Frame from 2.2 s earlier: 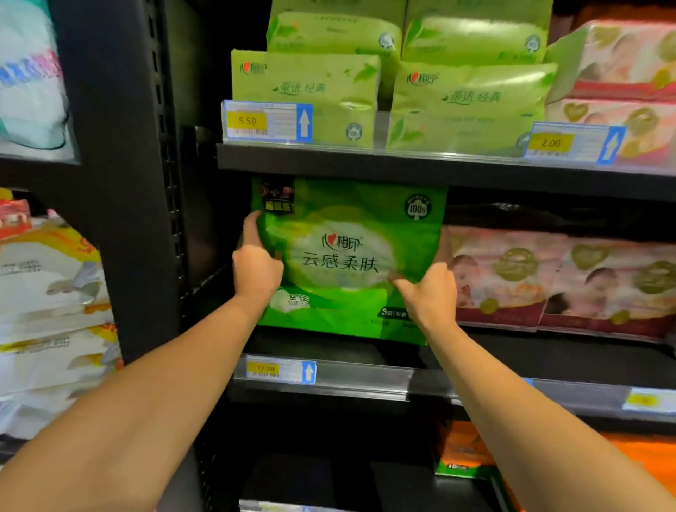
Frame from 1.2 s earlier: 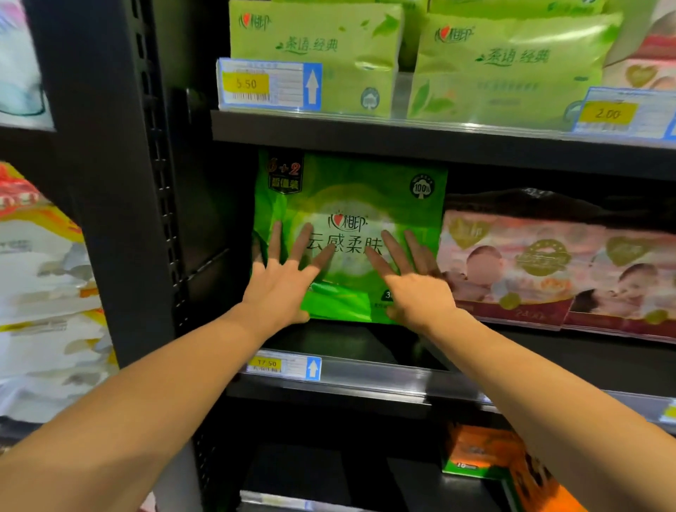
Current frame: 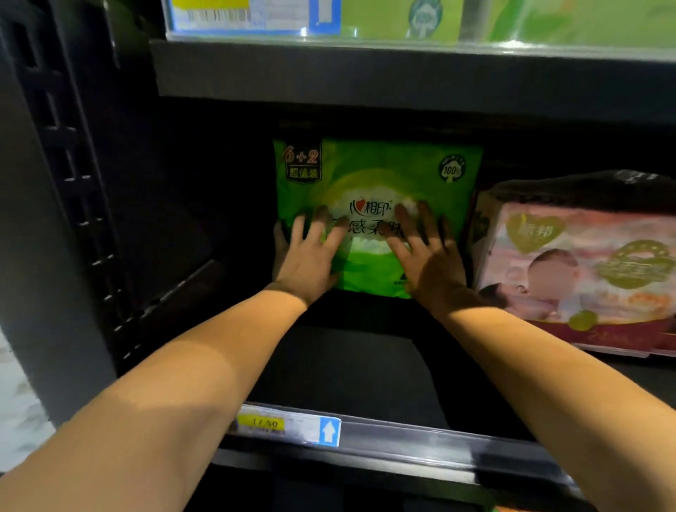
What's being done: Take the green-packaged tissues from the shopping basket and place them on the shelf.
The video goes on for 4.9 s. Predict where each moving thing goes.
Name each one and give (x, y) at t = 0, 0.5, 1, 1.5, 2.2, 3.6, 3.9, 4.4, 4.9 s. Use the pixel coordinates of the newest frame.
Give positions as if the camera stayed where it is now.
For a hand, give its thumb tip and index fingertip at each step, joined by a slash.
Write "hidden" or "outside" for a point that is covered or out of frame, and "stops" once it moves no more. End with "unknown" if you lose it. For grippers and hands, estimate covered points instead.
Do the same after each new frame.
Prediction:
green tissue pack: (373, 216) (374, 219) (367, 245) stops
left hand: (336, 272)/(343, 217) (341, 254)/(338, 188) (336, 364)/(319, 278) unknown
right hand: (408, 273)/(386, 221) (398, 261)/(405, 193) (426, 382)/(443, 296) outside unknown

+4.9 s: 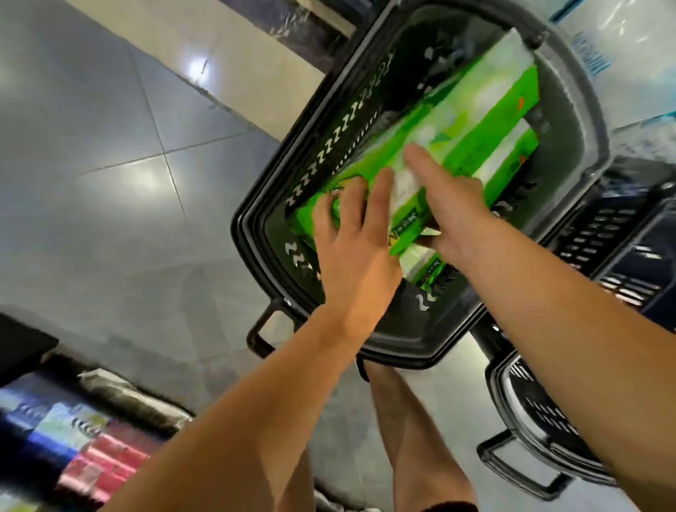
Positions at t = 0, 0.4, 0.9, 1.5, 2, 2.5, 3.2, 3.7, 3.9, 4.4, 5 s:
green tissue pack: (428, 148) (417, 198) (498, 238) hidden hidden hidden hidden hidden hidden hidden hidden
left hand: (379, 252)/(379, 177) (375, 336)/(400, 255) (250, 429)/(157, 326) unknown
right hand: (398, 136)/(441, 173) (433, 198)/(485, 215) outside unknown

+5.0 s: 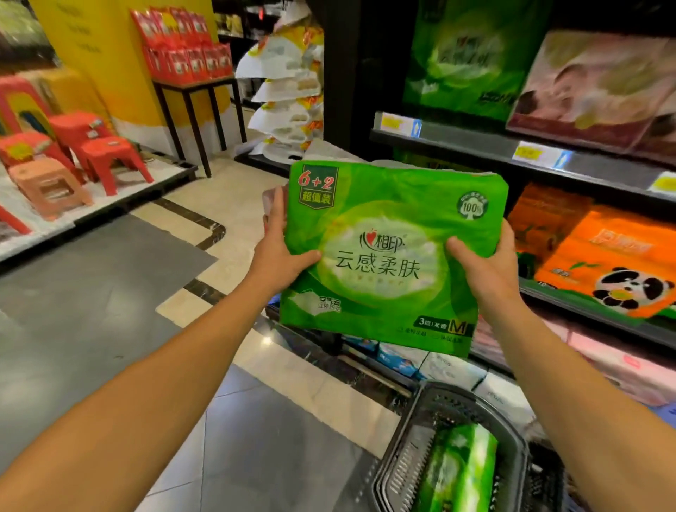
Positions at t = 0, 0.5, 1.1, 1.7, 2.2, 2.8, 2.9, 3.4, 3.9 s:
green tissue pack: (389, 257) (410, 125) (414, 61) (459, 44) (460, 65) (472, 46) (470, 49) (464, 47) (458, 43)
left hand: (322, 250)/(278, 180) (374, 144)/(357, 73) (388, 61)/outside (427, 33)/outside (415, 70)/(397, 26) (429, 68)/(411, 16) (425, 81)/(405, 28) (424, 95)/(420, 36) (432, 105)/(444, 34)
right hand: (448, 239)/(487, 214) (462, 150)/(552, 90) (482, 58)/(565, 13) (512, 25)/outside (520, 40)/(562, 39) (522, 45)/(548, 49) (510, 66)/(533, 72) (491, 105)/(526, 79) (487, 106)/(524, 65)

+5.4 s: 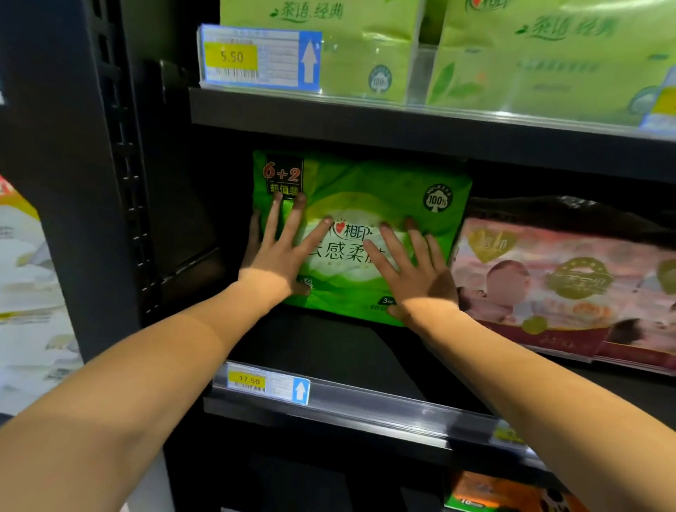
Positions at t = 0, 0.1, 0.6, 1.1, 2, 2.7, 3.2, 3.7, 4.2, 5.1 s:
left hand: (312, 294)/(325, 211) (310, 293)/(324, 211) (316, 251)/(308, 174) (312, 240)/(301, 180) unknown
right hand: (393, 304)/(371, 233) (388, 305)/(372, 231) (386, 277)/(389, 201) (380, 277)/(390, 211) unknown

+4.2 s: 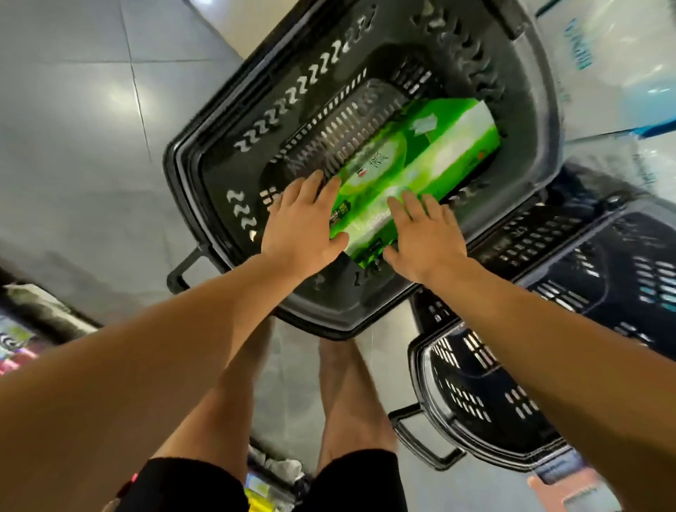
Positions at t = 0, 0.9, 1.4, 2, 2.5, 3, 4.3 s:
green tissue pack: (412, 174) (393, 115) (373, 157) hidden hidden hidden hidden
left hand: (345, 230)/(333, 173) (331, 203)/(310, 139) (241, 210)/(259, 96) unknown
right hand: (383, 245)/(393, 191) (391, 155)/(351, 88) (366, 211)/(362, 54) unknown

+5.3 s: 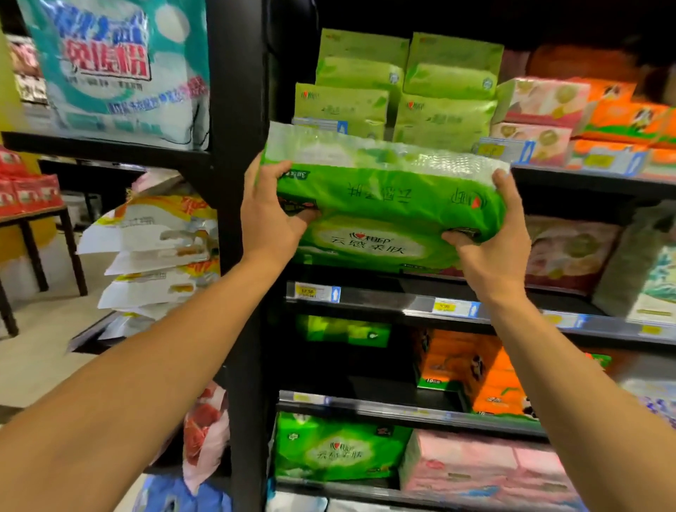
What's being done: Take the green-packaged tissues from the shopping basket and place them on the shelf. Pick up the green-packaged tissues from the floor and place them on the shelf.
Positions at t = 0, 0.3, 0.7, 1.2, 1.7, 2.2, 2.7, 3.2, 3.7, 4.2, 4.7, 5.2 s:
green tissue pack: (382, 206) (370, 235) (360, 240) (349, 235) (349, 236) (351, 229) (355, 228) (359, 231) (359, 231) hidden hidden hidden
left hand: (317, 209)/(286, 168) (316, 231)/(295, 195) (331, 220)/(318, 177) (337, 252)/(332, 199) (324, 259)/(321, 207) (317, 269)/(325, 216) (323, 260)/(326, 211) (317, 263)/(313, 224) (214, 506)/(208, 447) outside unknown
right hand: (444, 231)/(498, 175) (421, 248)/(455, 200) (408, 213)/(442, 191) (387, 257)/(415, 236) (394, 254)/(432, 213) (371, 280)/(360, 224) (361, 273)/(363, 222) (350, 276)/(362, 238) (271, 473)/(277, 408) outside unknown

